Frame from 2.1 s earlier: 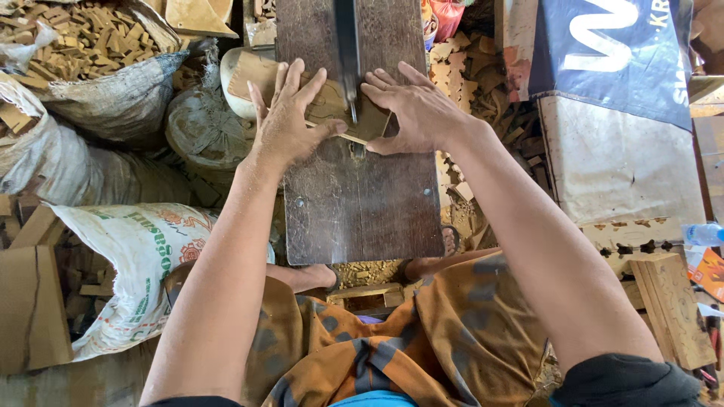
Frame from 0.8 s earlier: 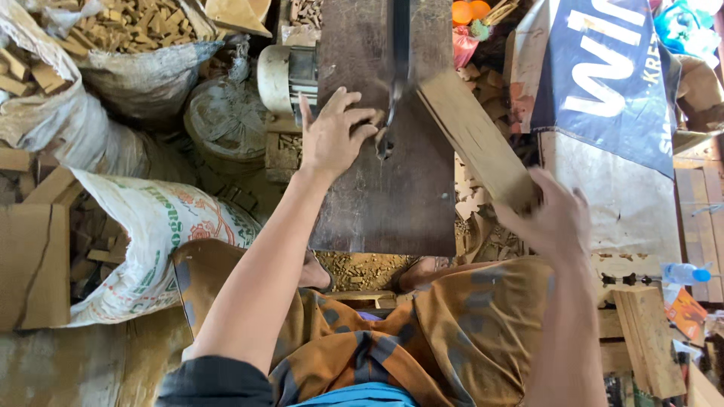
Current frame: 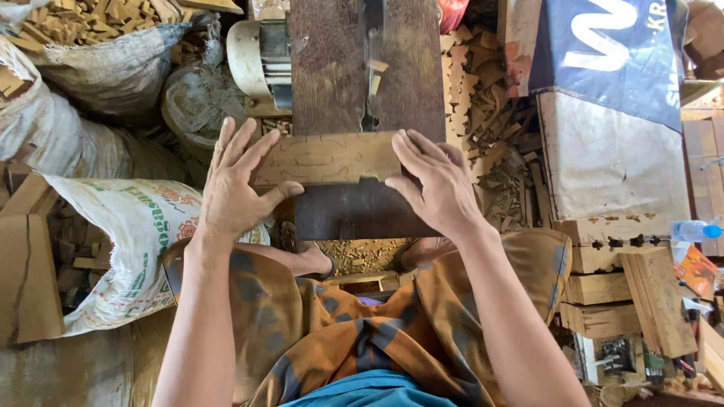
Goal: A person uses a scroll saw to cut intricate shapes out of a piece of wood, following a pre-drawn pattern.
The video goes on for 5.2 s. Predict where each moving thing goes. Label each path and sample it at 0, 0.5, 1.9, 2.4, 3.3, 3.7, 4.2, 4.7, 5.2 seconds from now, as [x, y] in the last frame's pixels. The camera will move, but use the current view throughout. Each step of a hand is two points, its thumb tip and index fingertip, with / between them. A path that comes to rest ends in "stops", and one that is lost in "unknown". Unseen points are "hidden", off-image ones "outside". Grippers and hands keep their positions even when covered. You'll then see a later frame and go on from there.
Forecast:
wooden board with drawn pattern: [334, 159] [336, 141] [339, 171] [358, 176] [386, 174] [392, 170] [395, 168] [394, 163] [394, 161]
left hand: [306, 183]/[276, 130] [300, 165]/[272, 117] [267, 242]/[287, 194] [312, 247]/[316, 220] [383, 261]/[372, 227] [398, 258]/[387, 225] [403, 253]/[392, 222] [401, 250]/[390, 219] [403, 245]/[391, 216]
right hand: [386, 180]/[393, 139] [382, 163]/[387, 121] [407, 138]/[382, 102] [402, 128]/[379, 95] [404, 120]/[372, 87] [404, 117]/[369, 84] [404, 110]/[369, 80] [403, 115]/[369, 78] [353, 172]/[369, 71]

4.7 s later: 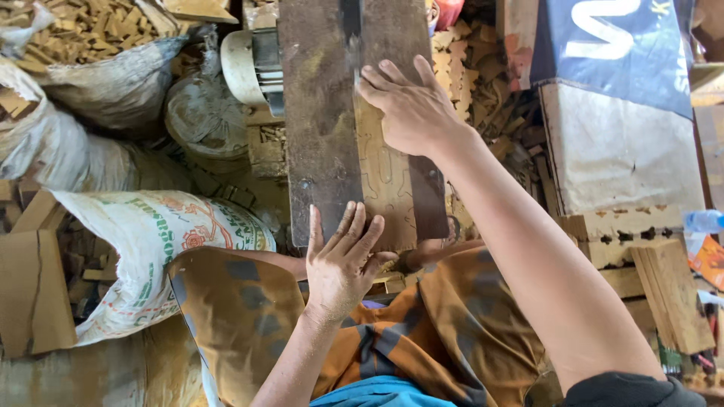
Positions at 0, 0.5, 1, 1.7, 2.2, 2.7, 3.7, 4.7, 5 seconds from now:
wooden board with drawn pattern: [385, 164] [384, 162] [399, 159] [401, 133] [409, 110] [407, 97] hidden [410, 135] [410, 132]
left hand: [395, 251]/[382, 220] [396, 246]/[382, 217] [408, 238]/[403, 211] [349, 109]/[347, 109] [346, 109]/[340, 115] [344, 104]/[338, 113] [175, 388]/[172, 362] [352, 163]/[339, 111] [353, 160]/[339, 111]
right hand: [393, 115]/[357, 80] [344, 175]/[356, 74] [364, 177]/[349, 76] [383, 151]/[367, 74] [388, 133]/[394, 86] [389, 122]/[393, 74] unknown

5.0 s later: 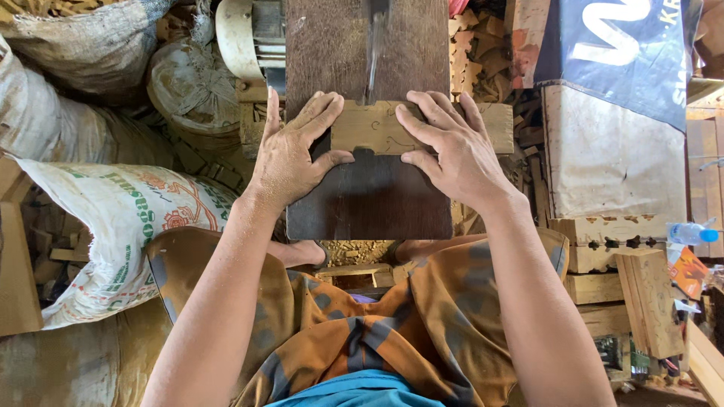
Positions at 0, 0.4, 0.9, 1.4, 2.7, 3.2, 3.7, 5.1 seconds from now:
wooden board with drawn pattern: [419, 129] [422, 120] [421, 92] [411, 72] [387, 50] [359, 47] [335, 55] [295, 69]
left hand: [355, 153]/[344, 99] [359, 157]/[343, 101] [354, 164]/[344, 117] [384, 169]/[354, 128] [369, 78]/[332, 15] [365, 82]/[322, 9] [363, 87]/[331, 14] [311, 110]/[298, 43]
right hand: [400, 156]/[393, 109] [402, 152]/[397, 101] [346, 148]/[396, 79] [365, 150]/[380, 72] [352, 140]/[414, 86] [362, 133]/[407, 71] [373, 133]/[390, 62] [404, 108]/[422, 45]

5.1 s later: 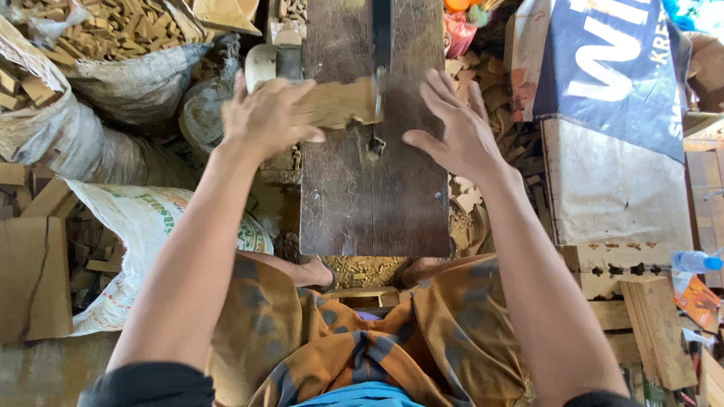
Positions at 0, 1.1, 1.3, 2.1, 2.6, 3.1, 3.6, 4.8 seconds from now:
wooden board with drawn pattern: [311, 105] [328, 156] [327, 155] [337, 178] [355, 193] [374, 195] [396, 191] [422, 156]
left hand: [324, 139]/[315, 84] [305, 178]/[274, 125] [307, 176]/[276, 123] [266, 238]/[275, 186] [310, 257]/[312, 228] [366, 274]/[355, 235] [409, 268]/[394, 240] [359, 117]/[356, 120]
right hand: [404, 138]/[420, 86] [378, 183]/[390, 141] [379, 180]/[391, 140] [423, 164]/[386, 123] [390, 172]/[380, 116] [350, 187]/[376, 110] [358, 191]/[373, 106] [394, 168]/[412, 125]

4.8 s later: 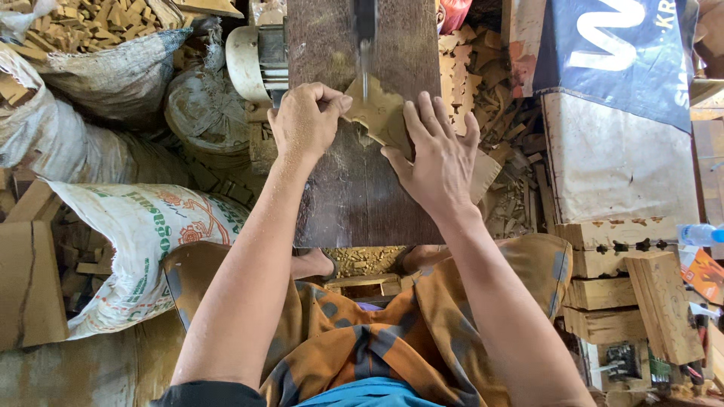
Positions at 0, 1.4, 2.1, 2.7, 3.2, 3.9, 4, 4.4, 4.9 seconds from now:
wooden board with drawn pattern: [419, 138] [375, 183] [378, 150] [375, 144] [378, 141] [371, 140] [369, 141] [373, 144] [382, 130]
left hand: [350, 99]/[347, 102] [374, 218]/[329, 153] [361, 175]/[330, 120] [362, 174]/[329, 119] [360, 170]/[329, 118] [348, 177]/[323, 114] [339, 186]/[325, 125] [343, 202]/[342, 159] [381, 196]/[367, 172]
right hand: [390, 152]/[407, 105] [378, 215]/[395, 157] [381, 179]/[406, 118] [381, 175]/[405, 113] [383, 171]/[405, 107] [388, 167]/[401, 99] [392, 163]/[397, 93] [389, 110]/[377, 75] [362, 80]/[341, 56]

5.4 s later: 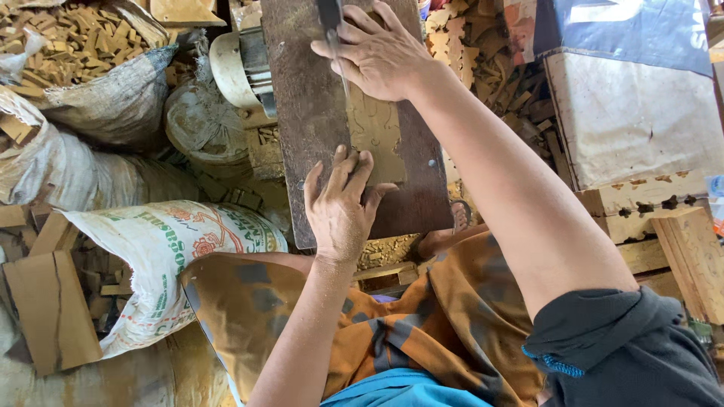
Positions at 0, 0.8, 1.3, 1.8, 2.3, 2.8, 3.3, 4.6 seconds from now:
wooden board with drawn pattern: [371, 113] [372, 107] [374, 105] [376, 105] [377, 106] [380, 111] [373, 101] [369, 80]
left hand: [389, 178]/[370, 158] [391, 177]/[369, 154] [381, 177]/[366, 153] [370, 175]/[359, 149] [359, 178]/[351, 147] [354, 177]/[349, 140] [343, 173]/[340, 135] [372, 165]/[358, 136]
right hand: [334, 62]/[310, 45] [331, 57]/[318, 44] [339, 57]/[349, 56] [351, 48]/[345, 29] [365, 53]/[359, 27] [373, 49]/[368, 24] [373, 56]/[373, 27] [381, 36]/[370, 20]

